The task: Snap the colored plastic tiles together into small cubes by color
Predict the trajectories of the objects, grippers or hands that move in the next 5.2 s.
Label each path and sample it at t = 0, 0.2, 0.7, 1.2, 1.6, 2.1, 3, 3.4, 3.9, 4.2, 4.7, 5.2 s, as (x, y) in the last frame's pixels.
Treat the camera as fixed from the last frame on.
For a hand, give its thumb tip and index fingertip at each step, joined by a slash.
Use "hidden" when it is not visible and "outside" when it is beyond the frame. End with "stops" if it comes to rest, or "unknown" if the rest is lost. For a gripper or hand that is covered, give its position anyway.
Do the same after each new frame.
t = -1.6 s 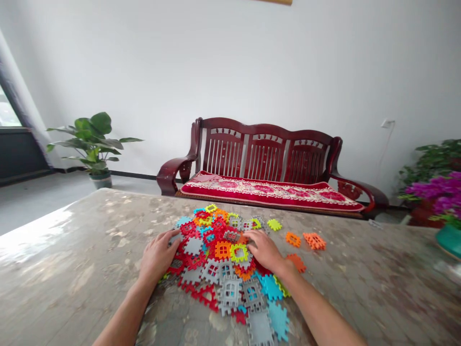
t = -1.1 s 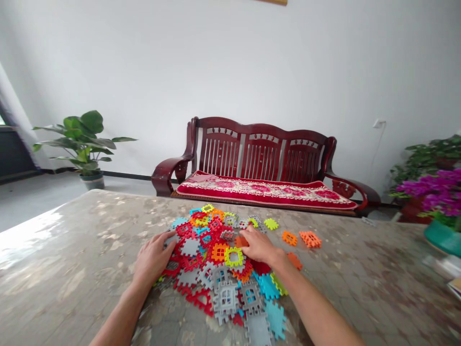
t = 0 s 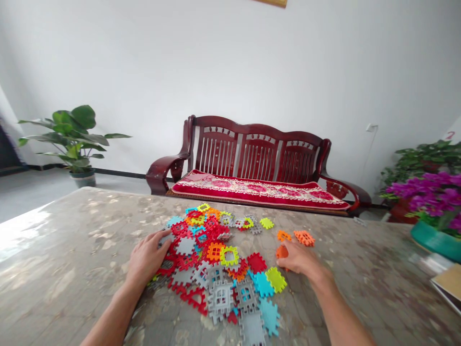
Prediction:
solid orange tile: (282, 253) (276, 249) (276, 250) (276, 250) (276, 250) (276, 245) (281, 244) stops
lime green frame tile: (230, 256) (230, 256) (230, 256) (230, 256) (230, 256) (230, 256) (230, 256) (230, 256) (230, 260) (232, 268) (220, 265) (230, 248)
right hand: (281, 261)/(283, 253) (276, 255)/(276, 249) (288, 242)/(282, 237) (287, 239)/(282, 235) (283, 237)/(279, 234) (273, 247)/(272, 238) (274, 241)/(270, 239) (261, 245)/(257, 243) (239, 268)/(234, 258) (247, 264)/(247, 273) (240, 277)/(237, 276) (247, 259)/(243, 261)

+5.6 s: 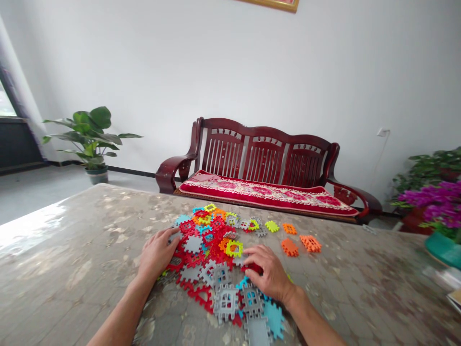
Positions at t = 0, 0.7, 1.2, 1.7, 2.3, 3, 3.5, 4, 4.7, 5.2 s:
lime green frame tile: (234, 248) (234, 248) (240, 244) (246, 240) (247, 235) stops
left hand: (177, 236)/(178, 231) (177, 236)/(179, 230) (177, 236)/(178, 230) (178, 236)/(178, 230) (178, 235)/(179, 230) (178, 235)/(179, 230) (177, 236)/(179, 231) (159, 231)/(166, 223) (219, 246)/(215, 238) (242, 266)/(243, 257)
right hand: (249, 270)/(244, 267) (250, 272)/(242, 264) (254, 259)/(248, 256) (260, 252)/(254, 248) (247, 265)/(246, 269) (247, 263)/(248, 269) (247, 264)/(245, 266) (252, 256)/(252, 262) (274, 241)/(272, 244) (277, 239)/(275, 242)

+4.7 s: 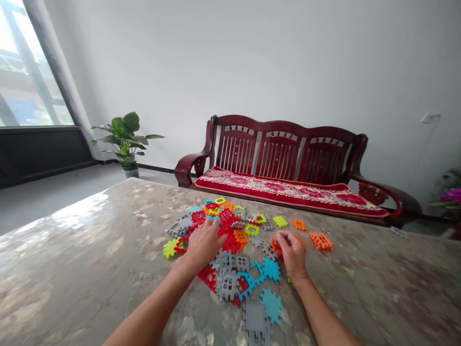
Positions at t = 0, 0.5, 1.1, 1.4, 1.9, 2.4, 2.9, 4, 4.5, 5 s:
solid red tile: (282, 246) (282, 246) (282, 246) (282, 246) (282, 246) (282, 246) (279, 239) (274, 239) (268, 238) (273, 238)
left hand: (224, 234)/(222, 227) (244, 254)/(246, 247) (271, 282)/(274, 259) (242, 244)/(243, 230) (217, 238)/(221, 230) (213, 234)/(220, 230) (215, 233)/(220, 227) (216, 233)/(221, 227) (206, 222)/(210, 217) (190, 220)/(188, 217)
right hand: (277, 234)/(276, 237) (281, 232)/(279, 235) (284, 231)/(281, 234) (270, 240)/(266, 239) (255, 263)/(244, 246) (261, 260)/(250, 255) (284, 246)/(277, 233) (281, 256)/(273, 242) (278, 246)/(272, 237) (279, 239)/(273, 234)

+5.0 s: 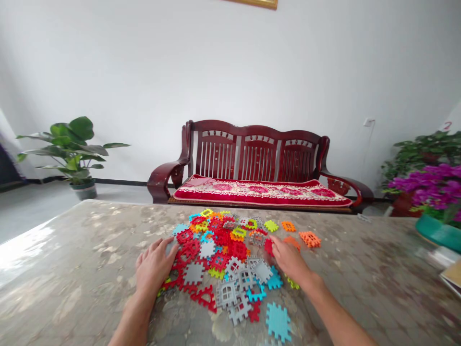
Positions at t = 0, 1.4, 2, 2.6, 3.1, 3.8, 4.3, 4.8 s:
solid red tile: (269, 247) (311, 251) (323, 259) stops
solid red tile: hidden hidden hidden (236, 248) (236, 248) (232, 240) (241, 236) (263, 247)
right hand: (274, 246)/(267, 241) (313, 258)/(309, 241) (288, 259)/(281, 252) (240, 255)/(239, 239) (250, 244)/(248, 235) (229, 247)/(238, 231) (243, 240)/(242, 236) (263, 243)/(264, 243)

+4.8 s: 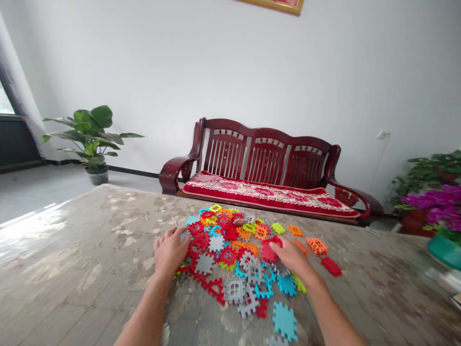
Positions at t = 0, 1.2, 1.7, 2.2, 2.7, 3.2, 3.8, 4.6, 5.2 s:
solid red tile: (271, 248) (266, 255) (315, 250) (331, 262) (330, 261) (331, 264) stops
solid red tile: hidden hidden hidden hidden hidden hidden (250, 259) (234, 257) (237, 247)
right hand: (271, 244)/(271, 244) (269, 265)/(263, 244) (311, 253)/(315, 241) (330, 266)/(339, 255) (328, 258)/(334, 249) (248, 266)/(245, 248) (254, 266)/(249, 250) (230, 263)/(231, 248) (242, 245)/(241, 253)

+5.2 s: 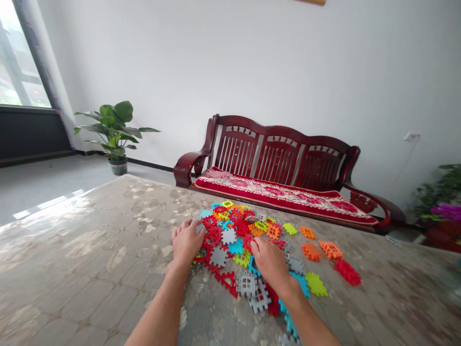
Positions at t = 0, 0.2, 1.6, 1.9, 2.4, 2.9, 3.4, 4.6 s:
solid red tile: (249, 243) (254, 239) (267, 243) (265, 244) (265, 247) (266, 247) (266, 246) (262, 247)
right hand: (254, 242)/(253, 250) (259, 240)/(260, 245) (283, 244)/(273, 235) (275, 247)/(267, 233) (265, 256)/(266, 237) (269, 258)/(266, 237) (266, 256)/(266, 237) (267, 256)/(262, 242)

